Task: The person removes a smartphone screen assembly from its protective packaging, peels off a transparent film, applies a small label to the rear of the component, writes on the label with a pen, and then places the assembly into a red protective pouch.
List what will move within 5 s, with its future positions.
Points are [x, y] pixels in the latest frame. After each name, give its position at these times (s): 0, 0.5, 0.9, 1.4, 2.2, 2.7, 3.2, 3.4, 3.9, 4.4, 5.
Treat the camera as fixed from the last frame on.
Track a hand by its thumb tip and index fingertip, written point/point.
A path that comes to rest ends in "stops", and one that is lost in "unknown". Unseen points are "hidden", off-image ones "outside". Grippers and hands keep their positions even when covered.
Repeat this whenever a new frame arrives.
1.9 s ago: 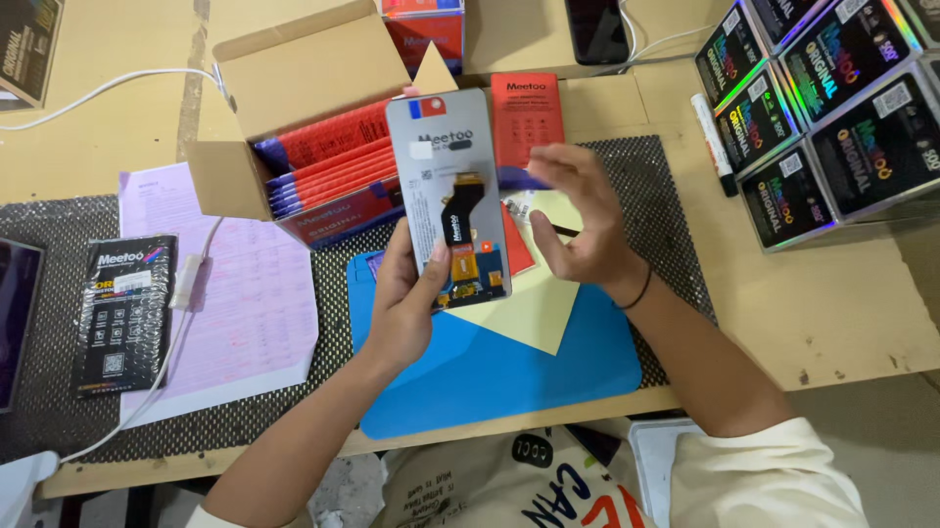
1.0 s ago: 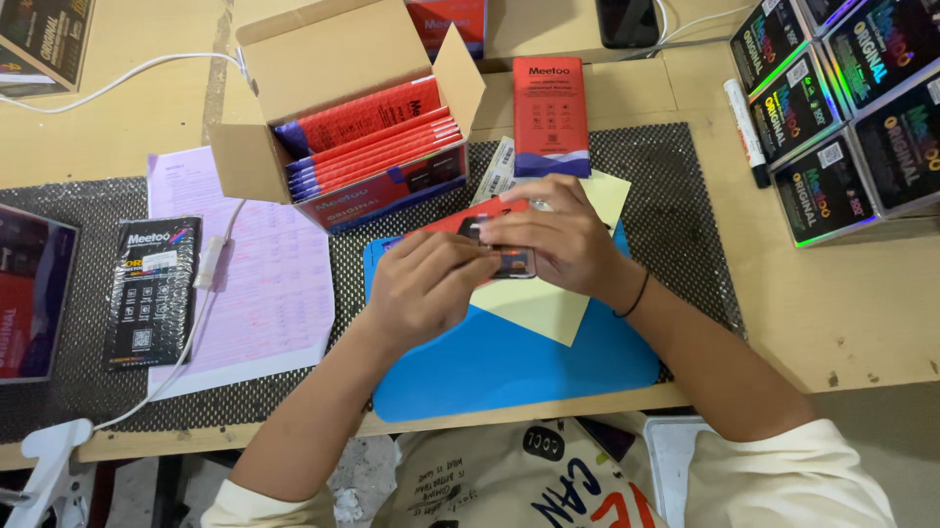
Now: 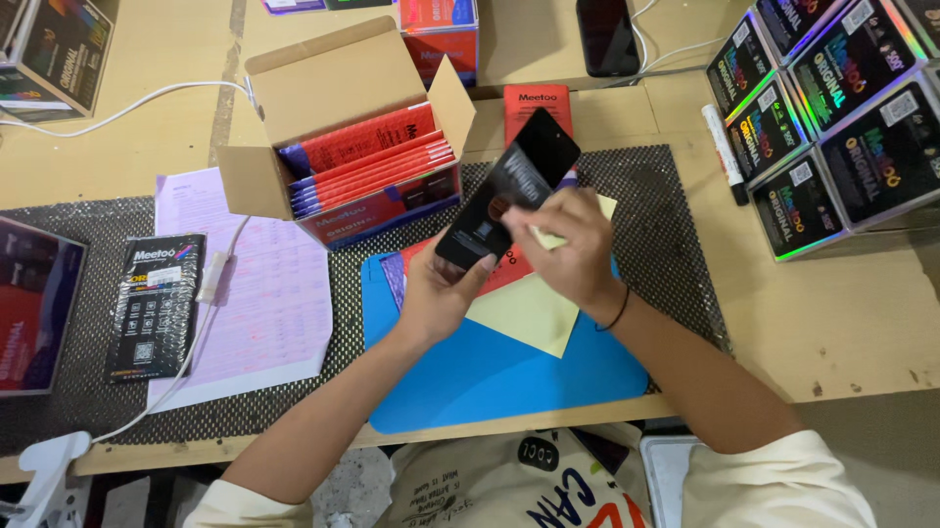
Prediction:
phone screen assembly: [507, 191] [416, 119] [443, 126] [451, 131] [511, 249] [501, 243] [505, 230] [498, 206] [481, 181] [486, 179] [494, 199]
transparent printed film: [502, 202] [475, 206] [477, 233] [471, 238] [520, 225] [501, 233] [520, 218] [518, 208] [481, 181] [486, 179] [494, 199]
left hand: [497, 265]/[493, 238] [415, 196]/[356, 145] [429, 230]/[378, 155] [440, 240]/[400, 182] [469, 254]/[482, 232] [432, 214]/[454, 214] [448, 220]/[474, 224] [441, 209]/[470, 201] [415, 206]/[445, 186] [431, 217]/[454, 192] [412, 208]/[449, 206]
right hand: [509, 216]/[514, 219] [576, 201]/[576, 194] [575, 221]/[578, 218] [571, 235]/[571, 228] [586, 165]/[582, 170] [600, 189]/[607, 200] [608, 170]/[614, 181] [603, 168]/[610, 177] [549, 203]/[544, 191] [490, 260]/[470, 208] [595, 183]/[584, 137]

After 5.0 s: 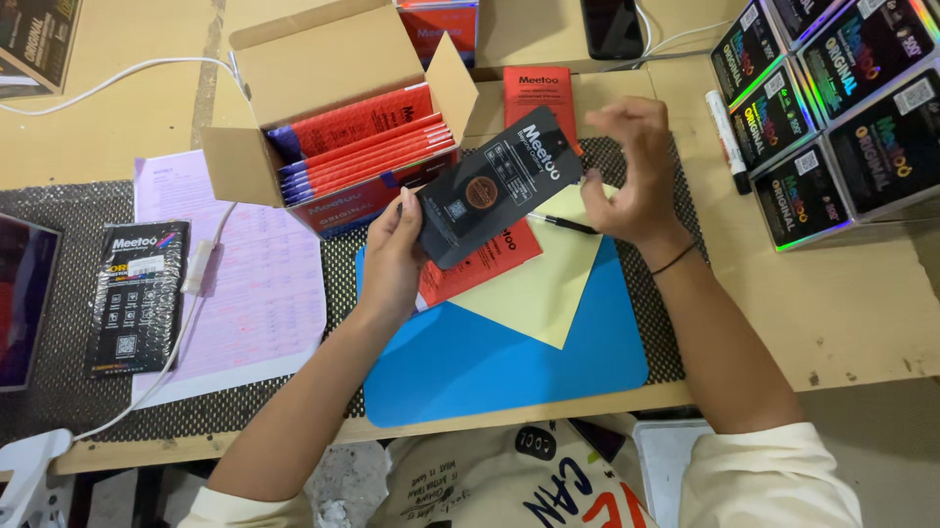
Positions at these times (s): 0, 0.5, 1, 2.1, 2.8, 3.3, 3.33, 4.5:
phone screen assembly: [496, 186] [542, 208] [499, 195] [392, 136] [410, 149] [412, 151] [412, 150] [506, 194]
red Meetoo pouch: [477, 260] [477, 260] [477, 260] [480, 317] [503, 326] stops
left hand: [410, 196]/[449, 194] [444, 200]/[502, 238] [497, 251]/[484, 229] [407, 224]/[410, 192] [419, 222]/[425, 198] [421, 220]/[429, 199] [422, 221]/[429, 199] [493, 262]/[512, 254]
right hand: [601, 170]/[592, 121] [562, 182]/[589, 185] [538, 183]/[547, 116] [483, 285]/[510, 277] [476, 259]/[499, 241] [475, 258]/[500, 234] [474, 258]/[500, 236] [506, 207]/[530, 210]

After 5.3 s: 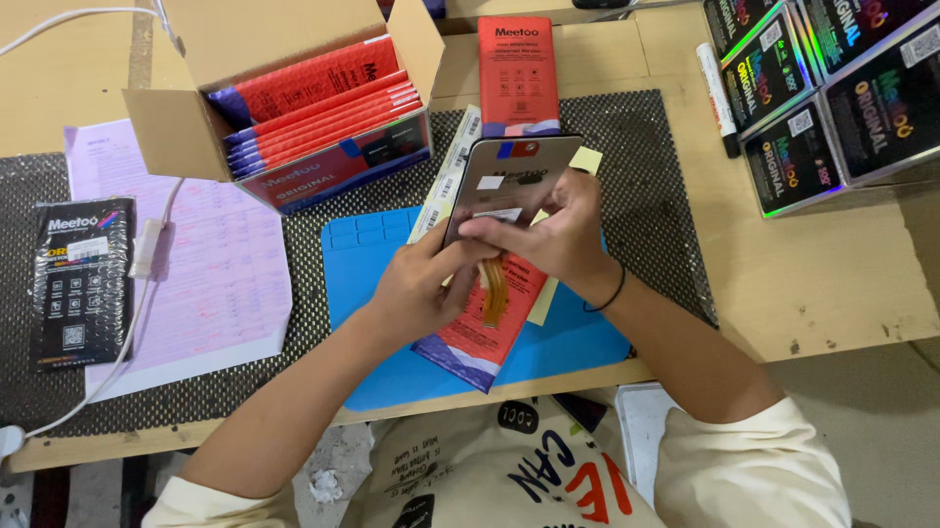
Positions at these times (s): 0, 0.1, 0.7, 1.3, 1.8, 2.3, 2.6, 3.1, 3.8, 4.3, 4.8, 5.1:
phone screen assembly: [502, 194] [501, 187] [427, 139] [436, 148] [418, 140] [407, 147] [431, 159] [451, 174] [442, 176] stops
black and clear pen: hidden hidden [537, 165] [550, 178] [510, 256] [547, 113] [602, 170] [568, 255] [547, 257] [548, 250] [553, 245] [558, 245]
small white barcode label: [496, 216] [495, 209] [432, 158] [443, 169] [426, 159] [415, 161] [439, 178] [458, 199] [451, 204] stops
left hand: [473, 255]/[500, 253] [474, 250]/[499, 248] [453, 214]/[451, 180] [449, 231]/[460, 201] [430, 228]/[443, 192] [438, 221]/[434, 198] [449, 241]/[452, 211] [462, 252]/[474, 227] [457, 251]/[471, 237] [459, 251]/[469, 237] stops
right hand: [463, 217]/[492, 208] [470, 208]/[521, 208] [574, 176]/[578, 155] [554, 183]/[559, 179] [522, 261]/[543, 248] [528, 185]/[515, 173] [506, 179]/[532, 170] [492, 199]/[520, 230] [481, 195]/[510, 233] [481, 184]/[511, 225] [485, 187]/[511, 226] [489, 185]/[513, 223]

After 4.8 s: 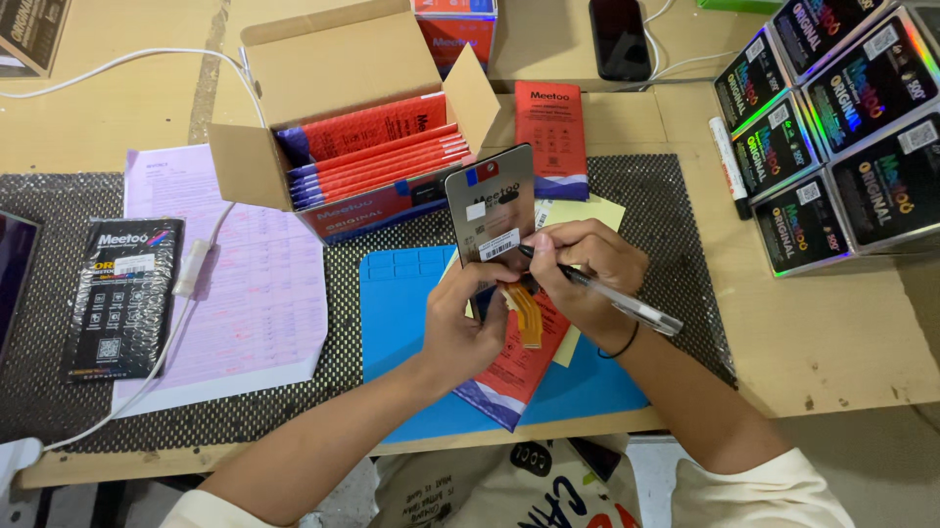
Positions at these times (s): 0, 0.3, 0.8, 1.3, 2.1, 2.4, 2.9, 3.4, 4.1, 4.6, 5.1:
phone screen assembly: [493, 220] [494, 221] [499, 224] [487, 220] [519, 225] [555, 187] [612, 149] [592, 159] hidden hidden hidden
red Meetoo pouch: [514, 349] [514, 349] [514, 349] [514, 349] [514, 349] [514, 349] [503, 302] [497, 254] [485, 191] [391, 130] [391, 125]
red Meetoo pouch: [551, 139] [551, 139] [551, 139] [551, 139] [551, 139] [551, 139] [551, 139] [551, 139] [551, 139] [558, 137] [593, 119]
black and clear pen: [602, 290] [605, 290] [608, 295] [634, 267] [580, 245] stops
small white barcode label: [499, 245] [499, 246] [503, 246] [489, 226] [514, 232] hidden hidden hidden hidden hidden hidden
left hand: [504, 287]/[520, 277] [506, 288]/[523, 278] [502, 291]/[521, 282] [507, 280]/[502, 251] [514, 264]/[485, 189] [525, 280]/[473, 209] [531, 325]/[523, 253] [511, 281]/[500, 205] [441, 209]/[445, 183] [392, 143]/[391, 119] [424, 174]/[403, 122]
right hand: [535, 233]/[557, 270] [539, 231]/[558, 268] [548, 231]/[564, 273] [569, 212]/[584, 254] [534, 261]/[584, 132] [584, 171]/[620, 116] [660, 142]/[701, 113] [641, 152]/[684, 112] [585, 201]/[591, 147] [561, 175]/[581, 164] [625, 149]/[628, 119]

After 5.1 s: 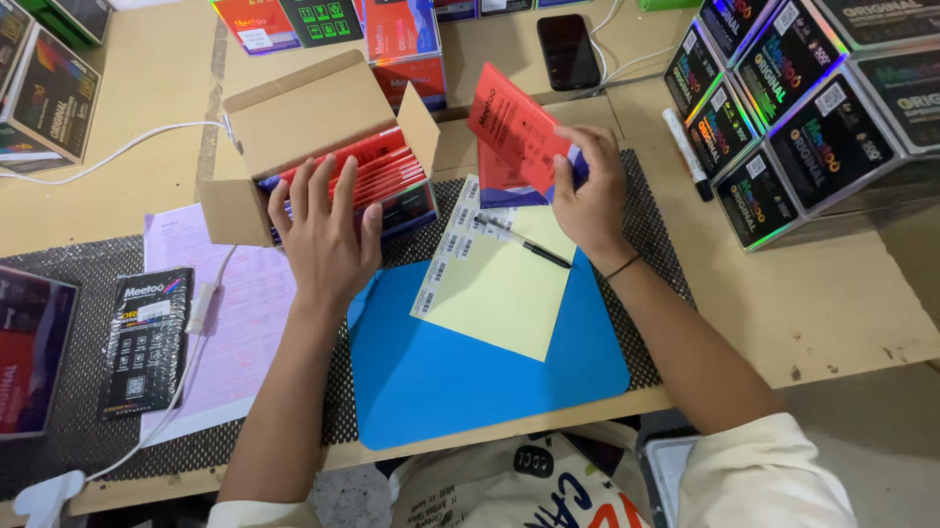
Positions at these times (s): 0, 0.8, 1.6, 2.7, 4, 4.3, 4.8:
phone screen assembly: hidden [444, 202] [483, 212] [474, 202] [461, 202] [464, 203] [452, 205]
red Meetoo pouch: [526, 132] [428, 251] [437, 261] [383, 277] stops
left hand: [378, 202]/[355, 160] [459, 271]/[389, 182] [467, 288]/[458, 215] [447, 262]/[454, 222] [434, 260]/[446, 226] [441, 261]/[452, 231] [429, 251]/[442, 218]
right hand: [563, 154]/[556, 128] [501, 299]/[502, 235] [497, 219]/[506, 244] [488, 227]/[491, 170] [469, 245]/[468, 224] [471, 250]/[468, 236] [464, 271]/[476, 218]

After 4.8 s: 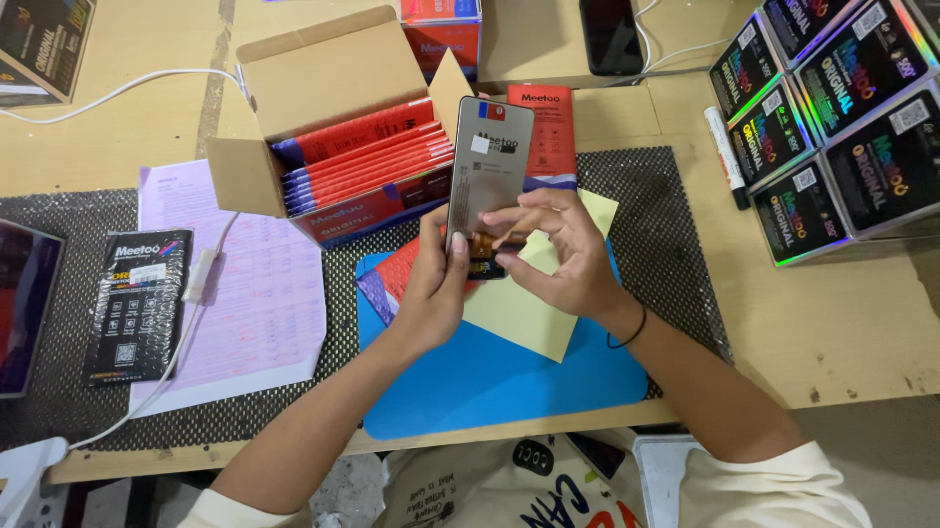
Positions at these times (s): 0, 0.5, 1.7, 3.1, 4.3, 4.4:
phone screen assembly: [489, 188] [463, 176] [534, 161] [599, 127] [553, 136] [537, 143]
left hand: [460, 235]/[475, 200] [437, 222]/[442, 195] [510, 282]/[526, 290] [531, 291]/[536, 272] [532, 315]/[534, 302] [530, 312]/[533, 298]
right hand: [496, 260]/[517, 205] [495, 300]/[497, 286] [543, 229]/[527, 231] [594, 179]/[584, 192] [551, 179]/[547, 199] [535, 189]/[531, 211]

